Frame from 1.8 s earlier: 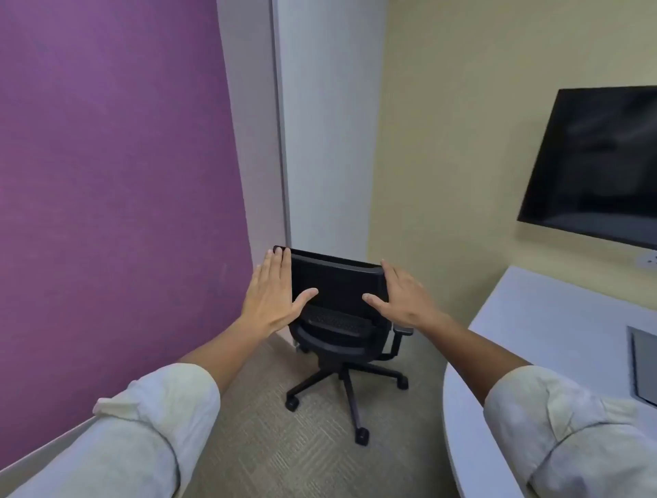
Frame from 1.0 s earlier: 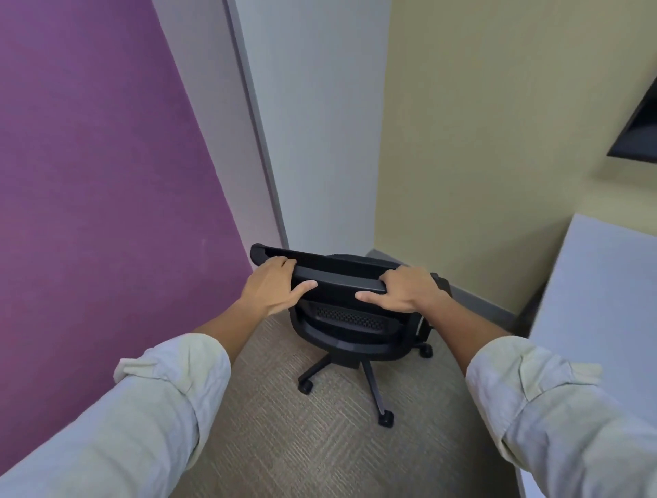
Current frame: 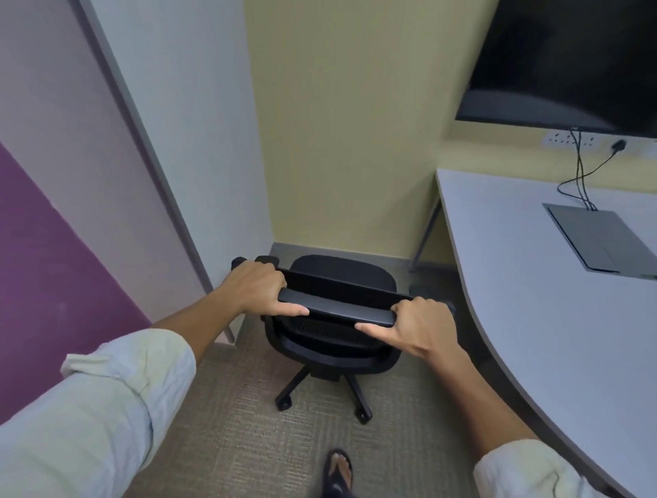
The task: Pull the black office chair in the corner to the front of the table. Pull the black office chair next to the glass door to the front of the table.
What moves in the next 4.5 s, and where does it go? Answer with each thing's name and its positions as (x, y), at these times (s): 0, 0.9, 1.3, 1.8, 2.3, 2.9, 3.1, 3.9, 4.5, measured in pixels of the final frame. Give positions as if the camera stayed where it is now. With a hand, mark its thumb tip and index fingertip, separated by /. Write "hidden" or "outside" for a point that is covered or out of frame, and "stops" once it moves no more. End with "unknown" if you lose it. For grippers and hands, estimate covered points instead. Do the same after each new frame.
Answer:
black office chair: (334, 323) (345, 243) (362, 218) (401, 196) (415, 175) (423, 171) (423, 170) (423, 175) hidden
left hand: (306, 310)/(263, 296) (297, 207)/(293, 193) (324, 183)/(326, 170) (370, 165)/(371, 152) (403, 150)/(405, 138) (423, 144)/(422, 141) (424, 145)/(423, 138) (487, 177)/(492, 178) (600, 364)/(621, 368)
right hand: (358, 321)/(405, 332) (310, 230)/(332, 250) (332, 195)/(345, 218) (375, 169)/(384, 193) (404, 157)/(407, 173) (427, 157)/(433, 176) (426, 158)/(433, 178) (486, 228)/(505, 239) (548, 474)/outside

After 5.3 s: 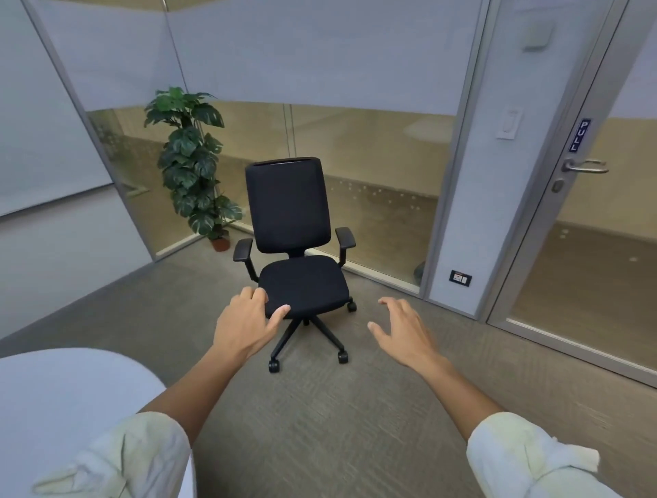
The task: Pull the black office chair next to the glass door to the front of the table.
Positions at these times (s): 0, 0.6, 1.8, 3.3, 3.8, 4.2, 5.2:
black office chair: (296, 257) (296, 257) (296, 257) (294, 239) (300, 250) (306, 262) (318, 287)
left hand: (285, 303)/(264, 302) (314, 213)/(298, 217) (308, 159)/(297, 163) (313, 163)/(307, 172) (316, 174)/(315, 179) (323, 181)/(322, 185) (344, 219)/(347, 220)
right hand: (370, 321)/(381, 299) (375, 216)/(379, 204) (337, 157)/(336, 152) (308, 161)/(301, 158) (310, 173)/(298, 171) (315, 186)/(309, 183) (309, 213)/(301, 213)

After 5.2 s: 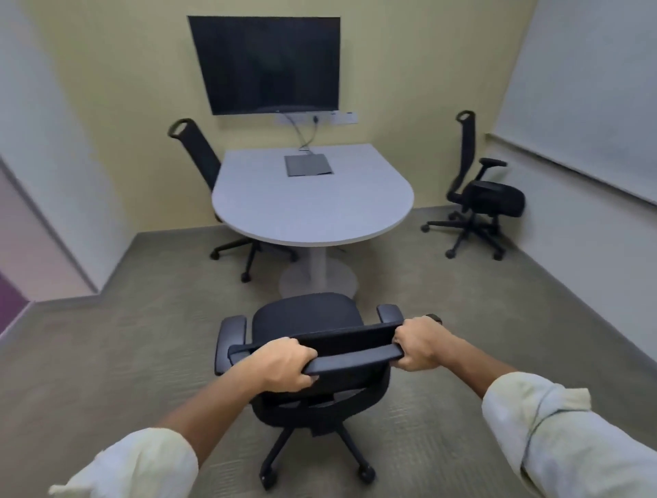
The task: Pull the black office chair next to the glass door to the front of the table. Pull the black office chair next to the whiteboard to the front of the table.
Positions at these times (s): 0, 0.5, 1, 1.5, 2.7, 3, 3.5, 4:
black office chair: (318, 370) (308, 342) (300, 315) (314, 286) (354, 229) (363, 224) (363, 224) hidden
left hand: (313, 376)/(301, 372) (287, 333)/(265, 332) (284, 301)/(265, 301) (295, 275)/(279, 274) (333, 224)/(315, 227) (356, 184)/(338, 201) (395, 147)/(388, 141) (443, 131)/(437, 121)
right hand: (391, 358)/(408, 353) (363, 324)/(378, 322) (355, 302)/(368, 301) (361, 281)/(369, 281) (373, 220)/(386, 217) (400, 170)/(400, 185) (439, 155)/(454, 147) (460, 132)/(476, 124)

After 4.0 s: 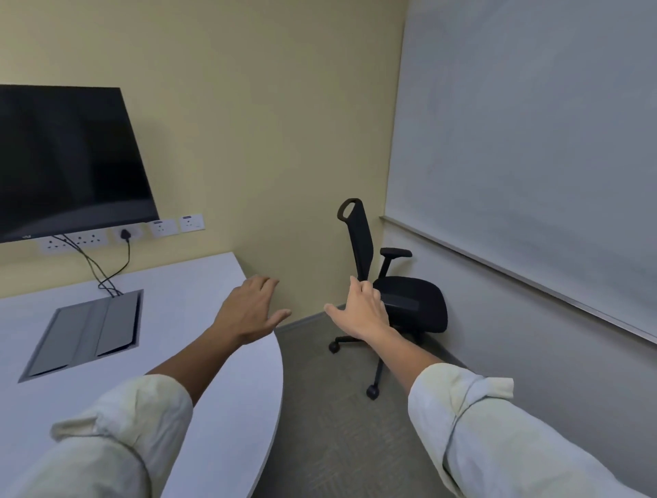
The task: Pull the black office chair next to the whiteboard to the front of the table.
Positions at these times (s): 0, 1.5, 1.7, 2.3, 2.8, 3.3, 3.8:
black office chair: (395, 296) (395, 296) (368, 226) (369, 237) (369, 254) (386, 274) (392, 288)
left hand: (288, 309)/(273, 281) (327, 200)/(317, 190) (327, 199)/(317, 190) (319, 215)/(315, 200) (341, 244)/(345, 224) (355, 266)/(352, 256) (373, 289)/(362, 294)
right hand: (327, 303)/(355, 276) (329, 209)/(339, 205) (330, 213)/(343, 208) (343, 229)/(351, 227) (374, 251)/(382, 253) (404, 270)/(413, 270) (418, 276)/(427, 274)

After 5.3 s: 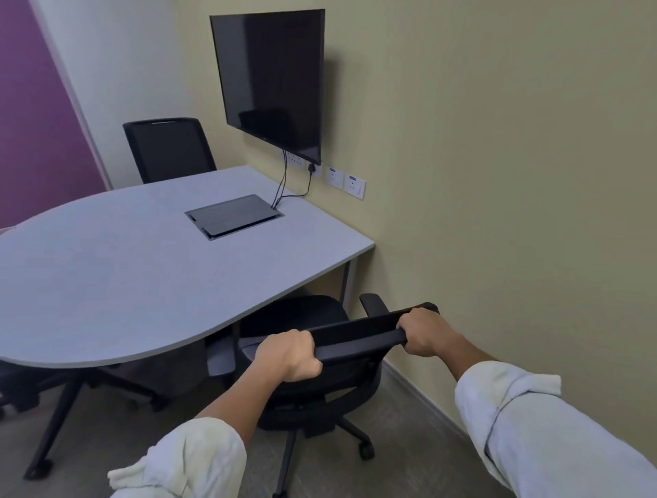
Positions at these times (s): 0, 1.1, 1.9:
black office chair: (323, 368) (333, 277) (331, 264)
left hand: (310, 364)/(300, 365) (314, 274)/(309, 276) (322, 260)/(312, 260)
right hand: (412, 339)/(408, 343) (370, 248)/(368, 251) (355, 246)/(352, 242)

